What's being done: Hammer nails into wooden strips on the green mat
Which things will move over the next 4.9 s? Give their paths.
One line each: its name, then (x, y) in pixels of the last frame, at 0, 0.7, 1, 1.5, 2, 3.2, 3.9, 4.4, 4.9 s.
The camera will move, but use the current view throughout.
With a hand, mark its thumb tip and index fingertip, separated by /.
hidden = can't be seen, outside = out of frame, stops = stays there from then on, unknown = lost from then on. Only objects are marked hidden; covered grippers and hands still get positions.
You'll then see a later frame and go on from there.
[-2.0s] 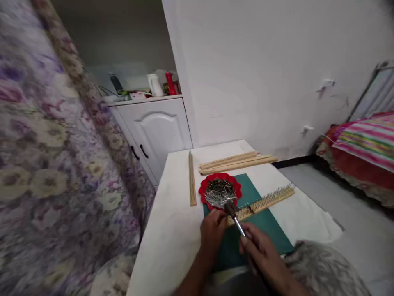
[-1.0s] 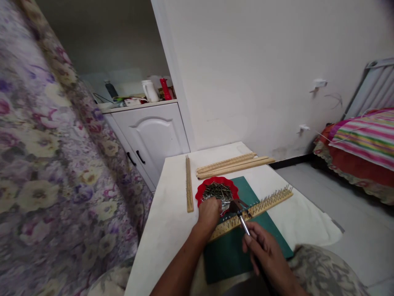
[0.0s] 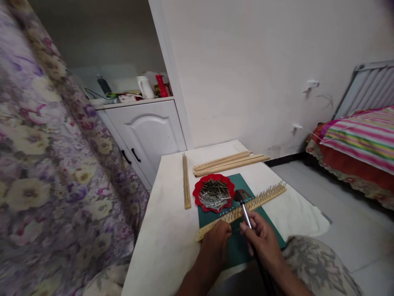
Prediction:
claw hammer: (247, 218) (241, 225) (243, 222) (244, 221) (244, 222) (237, 236) (237, 236) (241, 228) (241, 224)
metal nail: (235, 229) (225, 228) (221, 227) (220, 220) (220, 220) hidden hidden hidden hidden
left hand: (229, 233)/(231, 240) (233, 238)/(237, 248) (221, 231)/(225, 234) (220, 221)/(222, 226) (220, 223)/(223, 226) (221, 224)/(223, 228) (220, 223)/(223, 228) (218, 223)/(221, 225) (209, 201)/(211, 205)
right hand: (241, 222)/(241, 216) (234, 234)/(235, 224) (237, 228)/(237, 224) (238, 226)/(238, 221) (237, 227)/(237, 220) (237, 243)/(231, 241) (236, 244)/(231, 241) (241, 234)/(238, 231) (240, 228)/(236, 227)

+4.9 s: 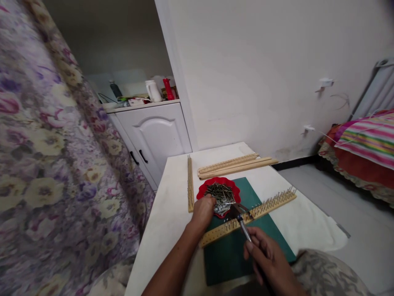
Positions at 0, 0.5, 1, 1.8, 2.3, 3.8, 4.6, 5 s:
claw hammer: (246, 233) (246, 231) (247, 229) (241, 235) (244, 232) (234, 243) (243, 232) (243, 232)
metal nail: hidden hidden (237, 231) (229, 244) (219, 227) hidden hidden hidden
left hand: (213, 205)/(216, 209) (214, 205)/(214, 208) (231, 233)/(235, 237) (225, 243)/(226, 245) (218, 228)/(221, 231) (219, 228)/(222, 231) (212, 206)/(216, 205) (214, 205)/(215, 209)
right hand: (244, 238)/(241, 235) (244, 236)/(241, 234) (239, 236)/(241, 228) (234, 241)/(235, 235) (238, 237)/(239, 233) (231, 251)/(229, 245) (241, 238)/(239, 234) (240, 238)/(239, 233)

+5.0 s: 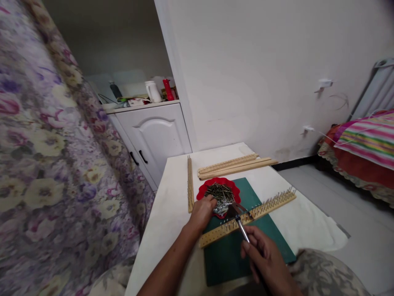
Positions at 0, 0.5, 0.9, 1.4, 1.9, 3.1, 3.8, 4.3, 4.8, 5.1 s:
claw hammer: (244, 233) (244, 231) (245, 231) (246, 230) (247, 229) (243, 241) (239, 248) (246, 238) (245, 233) (248, 230)
metal nail: hidden (210, 207) (233, 238) (236, 242) (221, 228) hidden hidden hidden hidden hidden
left hand: (214, 205)/(216, 209) (208, 210)/(211, 212) (226, 238)/(225, 243) (232, 240)/(232, 241) (222, 232)/(222, 233) (223, 231)/(225, 234) (221, 233)/(224, 238) (220, 234)/(224, 235) (210, 211)/(214, 212) (214, 211)/(216, 215)
right hand: (241, 238)/(239, 234) (241, 238)/(240, 233) (241, 235)/(240, 230) (241, 237)/(241, 231) (243, 235)/(243, 231) (240, 248)/(237, 241) (238, 258)/(233, 252) (242, 244)/(240, 236) (243, 241)/(241, 235) (245, 237)/(243, 230)

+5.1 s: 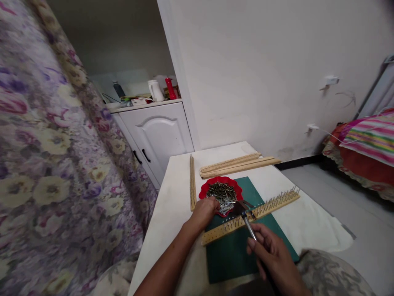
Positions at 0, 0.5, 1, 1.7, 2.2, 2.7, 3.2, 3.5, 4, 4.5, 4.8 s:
claw hammer: (250, 229) (249, 229) (249, 226) (240, 244) (250, 243) (244, 241) (230, 244) (228, 244) (233, 243) (248, 239) (252, 235)
metal nail: hidden hidden (236, 228) (229, 255) (217, 226) hidden hidden hidden hidden hidden hidden
left hand: (216, 209)/(218, 213) (216, 209)/(216, 212) (230, 229)/(231, 235) (225, 254)/(228, 257) (217, 225)/(220, 229) (220, 226)/(222, 228) (218, 228)/(222, 230) (219, 228)/(222, 232) (219, 228)/(222, 231) (217, 229)/(220, 228) (212, 215)/(216, 214)
right hand: (247, 235)/(245, 229) (246, 234)/(244, 229) (241, 232)/(244, 222) (231, 251)/(234, 240) (244, 248)/(245, 238) (242, 249)/(240, 240) (230, 253)/(227, 246) (228, 255)/(225, 246) (232, 253)/(230, 245) (249, 247)/(247, 241) (253, 245)/(250, 238)

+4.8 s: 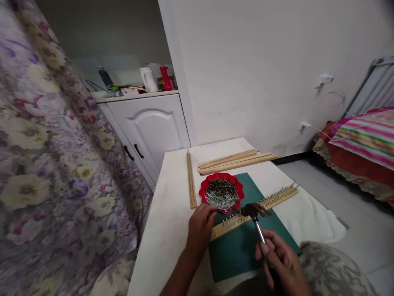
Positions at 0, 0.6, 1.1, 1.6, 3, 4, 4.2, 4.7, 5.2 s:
claw hammer: (259, 232) (262, 229) (264, 230) (267, 232) (265, 239) (260, 241) (253, 248) (244, 251) (240, 250)
metal nail: hidden hidden hidden (225, 209) (223, 227) (225, 226) hidden hidden hidden
left hand: (215, 213)/(219, 212) (226, 204)/(228, 205) (222, 203)/(225, 205) (224, 210)/(227, 213) (222, 230)/(225, 234) (223, 229)/(226, 231) (224, 230)/(227, 233) (222, 232)/(225, 238) (222, 232)/(225, 239)
right hand: (262, 243)/(257, 235) (264, 239)/(260, 236) (265, 240)/(261, 236) (262, 240)/(260, 231) (262, 247)/(259, 235) (258, 251)/(255, 239) (255, 258)/(248, 248) (247, 265)/(239, 252) (244, 265)/(236, 253)

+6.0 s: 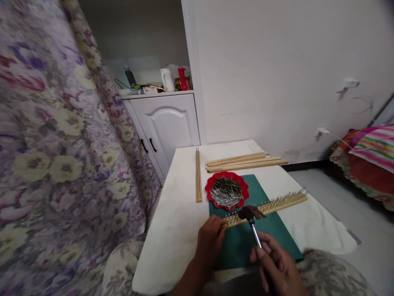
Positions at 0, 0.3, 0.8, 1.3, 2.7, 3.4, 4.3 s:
claw hammer: (255, 235) (257, 234) (259, 233) (260, 232) (264, 235) (260, 236) (231, 238)
left hand: (224, 227)/(229, 228) (220, 207)/(223, 208) (223, 202)/(224, 203) (224, 201)/(224, 200) (221, 226)/(221, 228) (220, 220)/(223, 222) (219, 222)/(221, 226)
right hand: (258, 244)/(252, 236) (259, 243)/(253, 235) (260, 242)/(255, 234) (261, 240)/(256, 234) (260, 244)/(259, 231) (257, 245)/(256, 233) (231, 244)/(228, 237)

